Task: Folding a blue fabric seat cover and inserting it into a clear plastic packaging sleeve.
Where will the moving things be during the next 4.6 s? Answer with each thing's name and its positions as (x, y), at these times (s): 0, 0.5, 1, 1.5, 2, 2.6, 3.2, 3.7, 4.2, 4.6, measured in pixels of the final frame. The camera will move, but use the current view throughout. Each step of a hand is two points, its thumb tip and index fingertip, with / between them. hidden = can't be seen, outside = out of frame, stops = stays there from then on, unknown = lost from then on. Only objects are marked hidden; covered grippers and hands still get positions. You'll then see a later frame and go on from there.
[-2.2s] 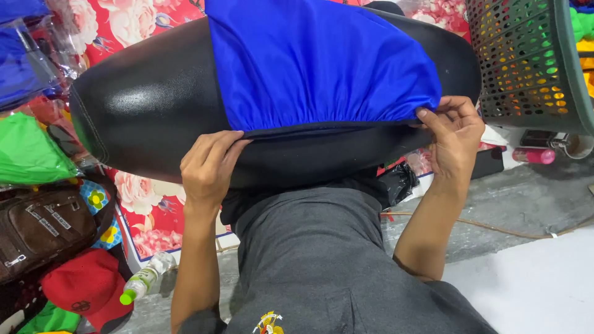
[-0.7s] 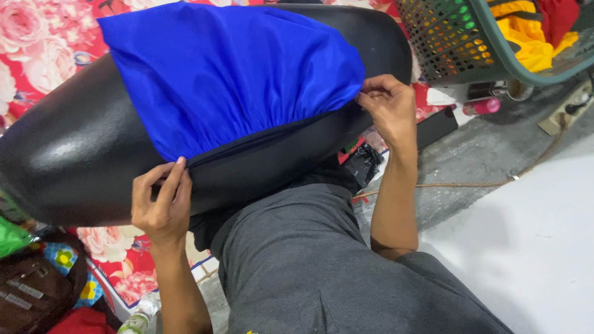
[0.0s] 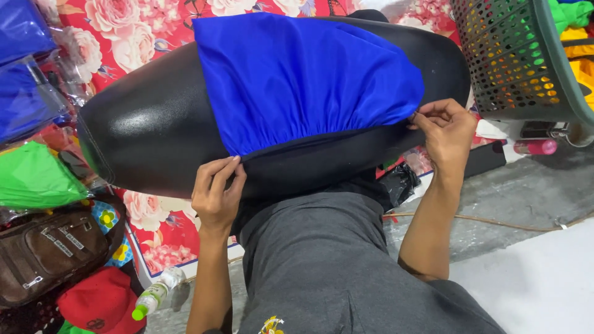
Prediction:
blue fabric seat cover: (302, 81) (300, 88) (299, 87) (300, 88) (293, 90) (299, 87) stops
left hand: (235, 159)/(238, 157) (246, 169)/(246, 164) (193, 136)/(197, 136) (195, 29)/(192, 47) (180, 42)/(172, 40) (248, 166)/(245, 161) (253, 164)/(255, 166) (275, 160)/(269, 159) (313, 139)/(307, 143) (316, 148)/(309, 158)
right hand: (409, 115)/(419, 110) (414, 115)/(420, 109) (383, 124)/(380, 118) (254, 186)/(235, 139) (318, 142)/(315, 127) (408, 116)/(417, 112) (421, 108)/(426, 109) (416, 111)/(422, 111) (415, 113)/(422, 112) (415, 113)/(425, 116)

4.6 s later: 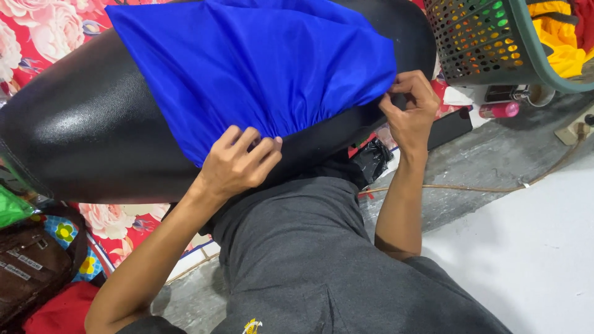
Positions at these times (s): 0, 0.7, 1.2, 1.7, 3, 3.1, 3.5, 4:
blue fabric seat cover: (252, 72) (253, 68) (250, 70) (251, 71) (246, 74) (245, 76) (169, 92) (168, 109)
left hand: (277, 139)/(271, 150) (219, 118)/(213, 113) (223, 125)/(190, 96) (224, 124)/(183, 95) (193, 158)/(182, 159) (186, 157)/(175, 158) (37, 152)/(13, 151) (204, 193)/(228, 182)
right hand: (381, 89)/(390, 91) (375, 88)/(387, 76) (278, 83)/(267, 54) (281, 64)/(276, 20) (381, 94)/(392, 89) (376, 102)/(388, 93) (296, 167)/(306, 124) (254, 219)/(257, 180)

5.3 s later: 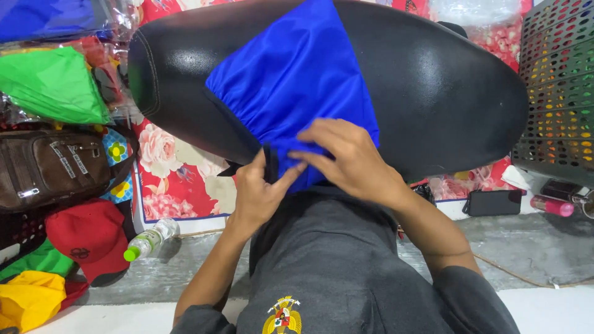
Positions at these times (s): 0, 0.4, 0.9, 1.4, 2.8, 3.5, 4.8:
blue fabric seat cover: (297, 93) (294, 87) (293, 84) (292, 85) (296, 89) (290, 81) (289, 73)
left hand: (301, 165)/(280, 158) (269, 137)/(268, 144) (272, 135)/(273, 150) (272, 134)/(275, 145) (266, 130)/(260, 148) (271, 153)/(270, 151) (281, 120)/(252, 87)
right hand: (296, 154)/(295, 138) (270, 105)/(273, 107) (270, 100)/(280, 109) (283, 99)/(290, 109) (307, 174)/(271, 123) (296, 163)/(282, 133) (326, 51)/(354, 29)

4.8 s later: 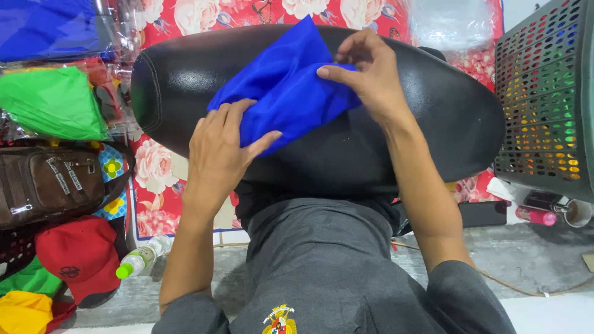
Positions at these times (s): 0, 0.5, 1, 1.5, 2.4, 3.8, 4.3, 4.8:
blue fabric seat cover: (286, 91) (286, 87) (283, 85) (279, 86) (273, 88) (277, 86) (275, 89) (271, 89)
left hand: (278, 134)/(252, 104) (271, 132)/(244, 110) (263, 114)/(226, 88) (245, 93)/(218, 95) (231, 85)/(218, 103) (224, 83)/(211, 101) (226, 81)/(212, 99) (207, 93)/(203, 100)
right hand: (319, 72)/(344, 54) (331, 68)/(333, 34) (323, 57)/(323, 28) (317, 30)/(315, 22) (319, 31)/(314, 28) (252, 119)/(233, 72) (278, 71)/(269, 36) (285, 69)/(277, 33)

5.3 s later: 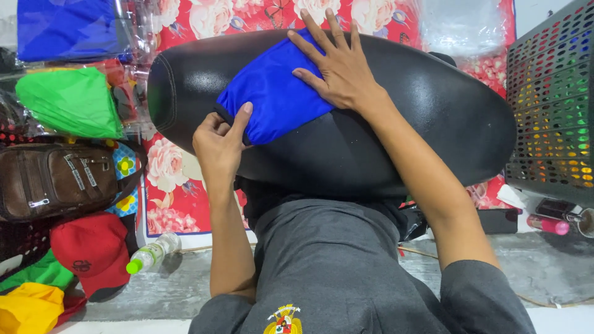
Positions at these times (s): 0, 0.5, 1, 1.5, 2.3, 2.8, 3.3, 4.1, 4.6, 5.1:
blue fabric seat cover: (282, 89) (290, 62) (327, 89) (328, 95) (339, 101) (338, 105) (342, 102) (348, 100) stops
left hand: (247, 104)/(236, 131) (291, 127)/(273, 128) (361, 151)/(362, 145) (331, 154)/(297, 136) (327, 139)/(324, 140) (320, 134)/(322, 148) (324, 130)/(330, 144) (398, 157)/(416, 126) (392, 155)/(410, 124) (380, 139)/(400, 108)
right hand: (293, 73)/(289, 32) (331, 75)/(331, 66) (371, 150)/(367, 137) (365, 153)/(372, 138) (355, 165)/(367, 143) (362, 154)/(368, 148) (373, 156)/(379, 150) (377, 150)/(382, 141) (395, 133)/(385, 133) (392, 137)/(379, 129)

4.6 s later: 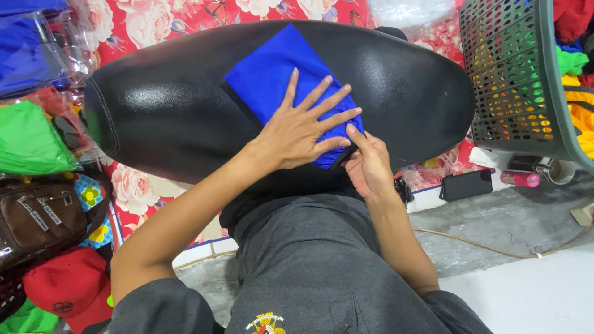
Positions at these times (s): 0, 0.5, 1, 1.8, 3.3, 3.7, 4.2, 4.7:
blue fabric seat cover: (295, 94) (295, 95) (296, 95) (321, 98) (308, 95) (306, 98) (303, 98) (303, 92)
left hand: (347, 143)/(361, 108) (332, 129)/(348, 94) (309, 91)/(320, 52) (337, 78)/(330, 31) (342, 94)/(338, 25) (337, 89)/(327, 24) (305, 75)/(280, 15) outside
right hand: (346, 120)/(337, 122) (344, 125)/(333, 118) (344, 125)/(334, 118) (373, 73)/(376, 77) (353, 31)/(360, 8) (327, 49)/(336, 14) (330, 56)/(341, 17) (335, 48)/outside

